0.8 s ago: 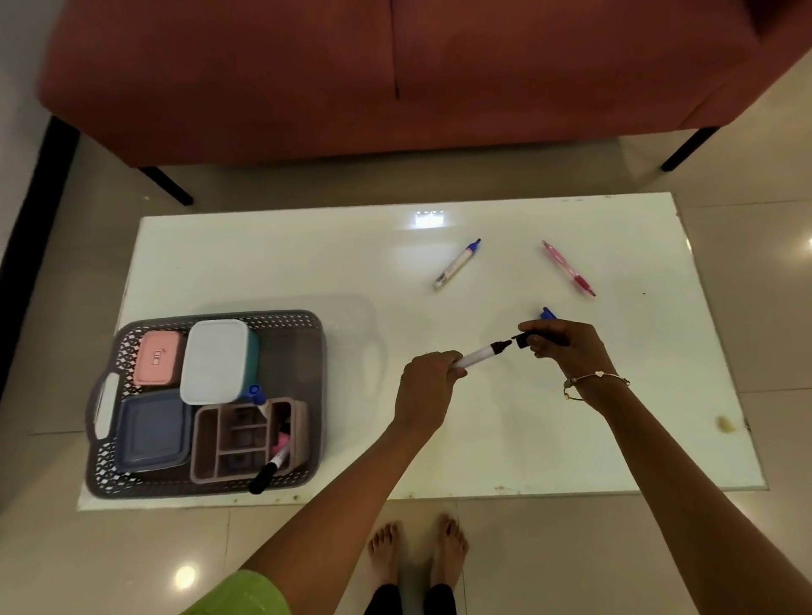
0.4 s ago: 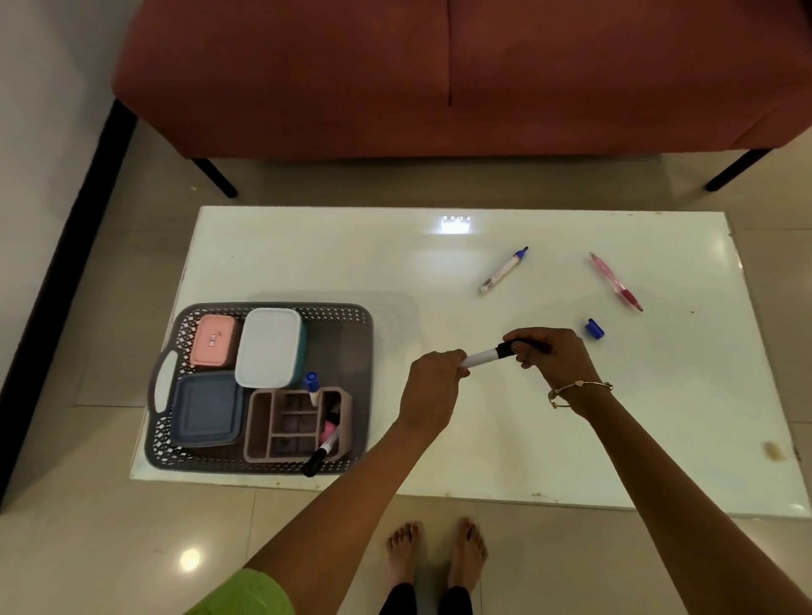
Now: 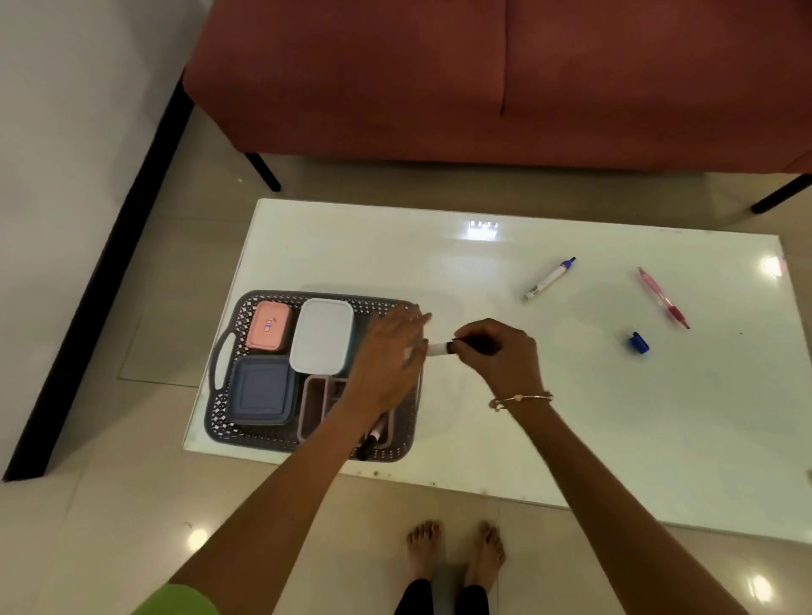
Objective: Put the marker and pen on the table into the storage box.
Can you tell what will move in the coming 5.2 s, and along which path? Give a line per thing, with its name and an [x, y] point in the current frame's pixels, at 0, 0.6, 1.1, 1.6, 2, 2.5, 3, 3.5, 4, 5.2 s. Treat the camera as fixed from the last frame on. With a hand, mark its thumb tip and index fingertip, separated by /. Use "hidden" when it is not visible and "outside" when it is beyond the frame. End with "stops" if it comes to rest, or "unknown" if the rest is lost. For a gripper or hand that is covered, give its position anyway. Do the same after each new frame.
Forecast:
white marker with black tip: [435, 349] [344, 394] stops
black marker cap: [457, 346] [372, 385] stops
white marker with blue tip: [551, 278] [551, 278] [551, 278] [559, 274] [554, 303] [510, 316] [423, 328] [345, 366] [355, 411] [358, 400]
blue marker cap: [638, 342] [638, 342] [637, 342] [636, 341] [626, 306] [543, 312] [451, 313] [342, 358] [346, 407] [359, 392]
left hand: [423, 337]/[428, 313] [347, 317]/[352, 286] [534, 324]/[534, 304] [534, 316]/[540, 303] [535, 305]/[537, 305] [496, 315]/[501, 311] [408, 336]/[414, 320] [276, 364]/[282, 338] [290, 362]/[299, 330] [548, 328]/[559, 302]
right hand: [454, 346]/[456, 337] [379, 374]/[373, 351] [612, 332]/[623, 319] [630, 339]/[634, 330] [617, 312]/[624, 300] [544, 318]/[540, 304] [444, 320]/[441, 310] [334, 369]/[330, 348] [340, 412]/[335, 392] [671, 314]/[676, 312]

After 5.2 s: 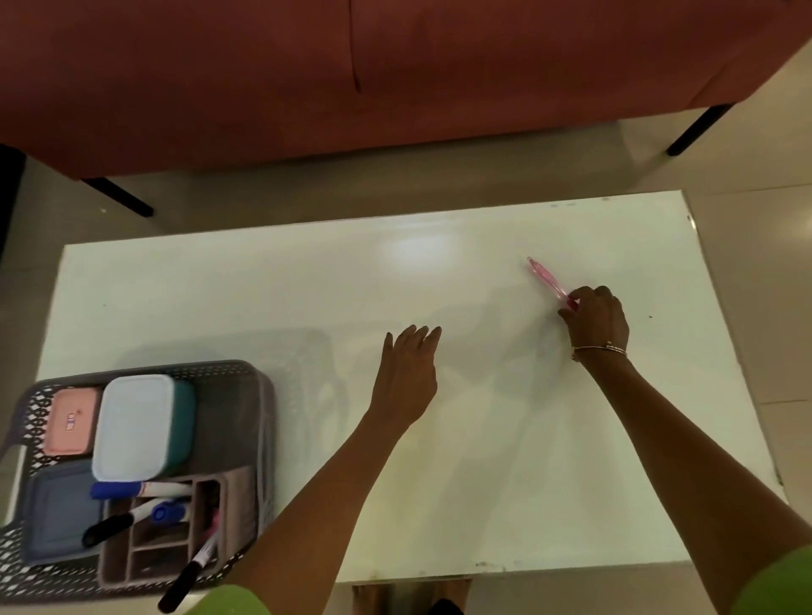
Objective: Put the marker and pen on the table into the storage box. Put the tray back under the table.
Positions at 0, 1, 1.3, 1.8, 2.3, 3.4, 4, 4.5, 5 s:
pink pen: [556, 285] [76, 613] [121, 596] outside stops
gray perforated tray: [137, 479] [137, 479] [137, 479] [137, 479] [137, 479] [137, 479] [102, 549] outside outside
left hand: [421, 359]/[433, 323] [34, 504]/[55, 446] [30, 524]/[45, 463] [9, 533]/outside unknown
right hand: [570, 309]/[577, 305] [99, 607]/[111, 594] [127, 595]/[148, 562] [61, 522]/[145, 430] unknown

